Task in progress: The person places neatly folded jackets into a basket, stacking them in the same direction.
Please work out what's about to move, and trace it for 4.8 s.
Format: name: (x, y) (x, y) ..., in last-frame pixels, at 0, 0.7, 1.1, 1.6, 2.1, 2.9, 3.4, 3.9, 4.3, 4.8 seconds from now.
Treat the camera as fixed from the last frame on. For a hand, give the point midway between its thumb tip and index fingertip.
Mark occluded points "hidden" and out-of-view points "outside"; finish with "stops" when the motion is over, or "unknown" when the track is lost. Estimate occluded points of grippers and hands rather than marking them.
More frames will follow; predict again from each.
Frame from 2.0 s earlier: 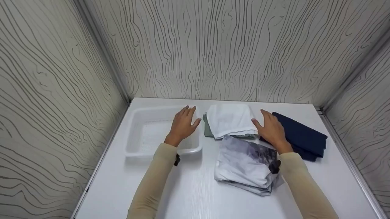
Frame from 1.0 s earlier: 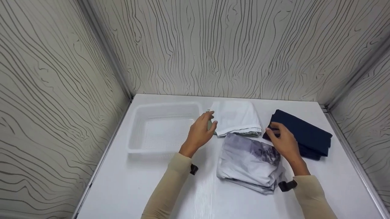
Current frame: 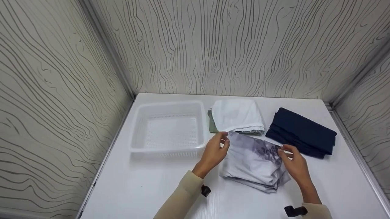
folded white and purple patterned jacket: (254, 161) (254, 161) (254, 161) (252, 165) (251, 167) (252, 160) (253, 147) (247, 137) (233, 125) (216, 118)
left hand: (233, 142) (231, 152) (230, 154) (230, 159) (231, 163) (234, 153) (232, 142) (225, 132) (212, 124) (195, 118)
right hand: (285, 152) (288, 160) (288, 161) (280, 166) (276, 166) (276, 161) (274, 149) (270, 137) (261, 126) (241, 117)

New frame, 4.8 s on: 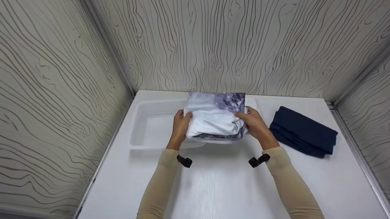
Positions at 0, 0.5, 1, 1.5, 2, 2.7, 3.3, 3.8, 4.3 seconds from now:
folded white and purple patterned jacket: (216, 116) (198, 113) (180, 113) (172, 117) (170, 123) (171, 126) stops
left hand: (195, 116) (179, 113) (162, 115) (155, 120) (151, 126) (153, 132) (155, 134) (160, 127) (183, 119)
right hand: (241, 116) (223, 110) (204, 111) (196, 114) (194, 121) (194, 122) (198, 128) (194, 130) (205, 120)

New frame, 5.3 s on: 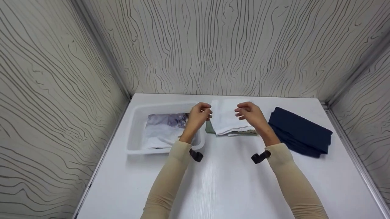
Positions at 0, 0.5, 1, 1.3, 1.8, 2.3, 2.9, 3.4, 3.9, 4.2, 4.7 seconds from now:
folded white and green jacket: (232, 117) (232, 117) (232, 117) (233, 116) (232, 117) (231, 120) (233, 125) (234, 128) (235, 129) stops
left hand: (214, 113) (218, 115) (220, 119) (219, 122) (218, 127) (216, 129) (215, 129) (217, 129) (221, 131) stops
right hand: (243, 113) (252, 112) (255, 115) (256, 119) (260, 125) (259, 127) (259, 128) (258, 131) (260, 129) stops

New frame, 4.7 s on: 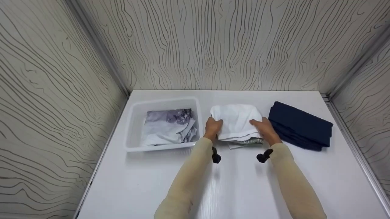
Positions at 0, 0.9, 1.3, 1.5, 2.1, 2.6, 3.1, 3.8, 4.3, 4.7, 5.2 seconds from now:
folded white and green jacket: (236, 125) (238, 127) (238, 127) (238, 124) (238, 116) (233, 111) (221, 106) (197, 105) (184, 109) (176, 111) (172, 117)
left hand: (223, 126) (224, 129) (226, 128) (226, 127) (224, 118) (218, 112) (206, 107) (184, 107) (169, 109) (162, 114) (161, 121)
right hand: (260, 124) (259, 126) (259, 126) (260, 123) (260, 117) (257, 111) (246, 106) (223, 103) (209, 107) (202, 110) (196, 115)

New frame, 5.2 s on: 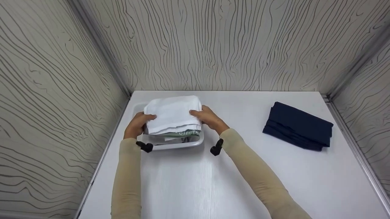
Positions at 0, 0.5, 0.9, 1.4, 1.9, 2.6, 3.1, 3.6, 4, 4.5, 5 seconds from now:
folded white and green jacket: (173, 117) (170, 122) (168, 124) (169, 125) (170, 126) (169, 126) (171, 125) (166, 125) stops
left hand: (161, 121) (156, 128) (153, 131) (155, 134) (156, 134) (153, 132) (154, 121) (177, 114) (191, 111) (200, 109) (208, 106)
right hand: (197, 115) (193, 120) (192, 123) (192, 127) (194, 133) (193, 133) (195, 129) (204, 125) (216, 123) (224, 121) (233, 117)

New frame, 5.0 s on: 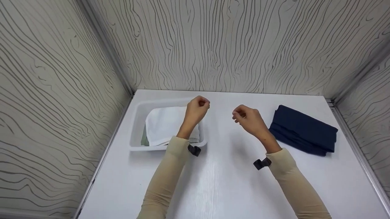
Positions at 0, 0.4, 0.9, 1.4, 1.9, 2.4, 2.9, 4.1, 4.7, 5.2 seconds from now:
folded navy jacket: (303, 130) (303, 130) (303, 130) (303, 130) (303, 130) (303, 130) (303, 130) (301, 129) (300, 131) (289, 136)
left hand: (213, 108) (224, 108) (236, 111) (243, 111) (249, 112) (254, 118) (260, 124) (266, 136) (267, 139) (262, 137)
right hand: (238, 119) (249, 117) (264, 115) (279, 113) (300, 116) (310, 122) (318, 130) (336, 146) (331, 150) (322, 151)

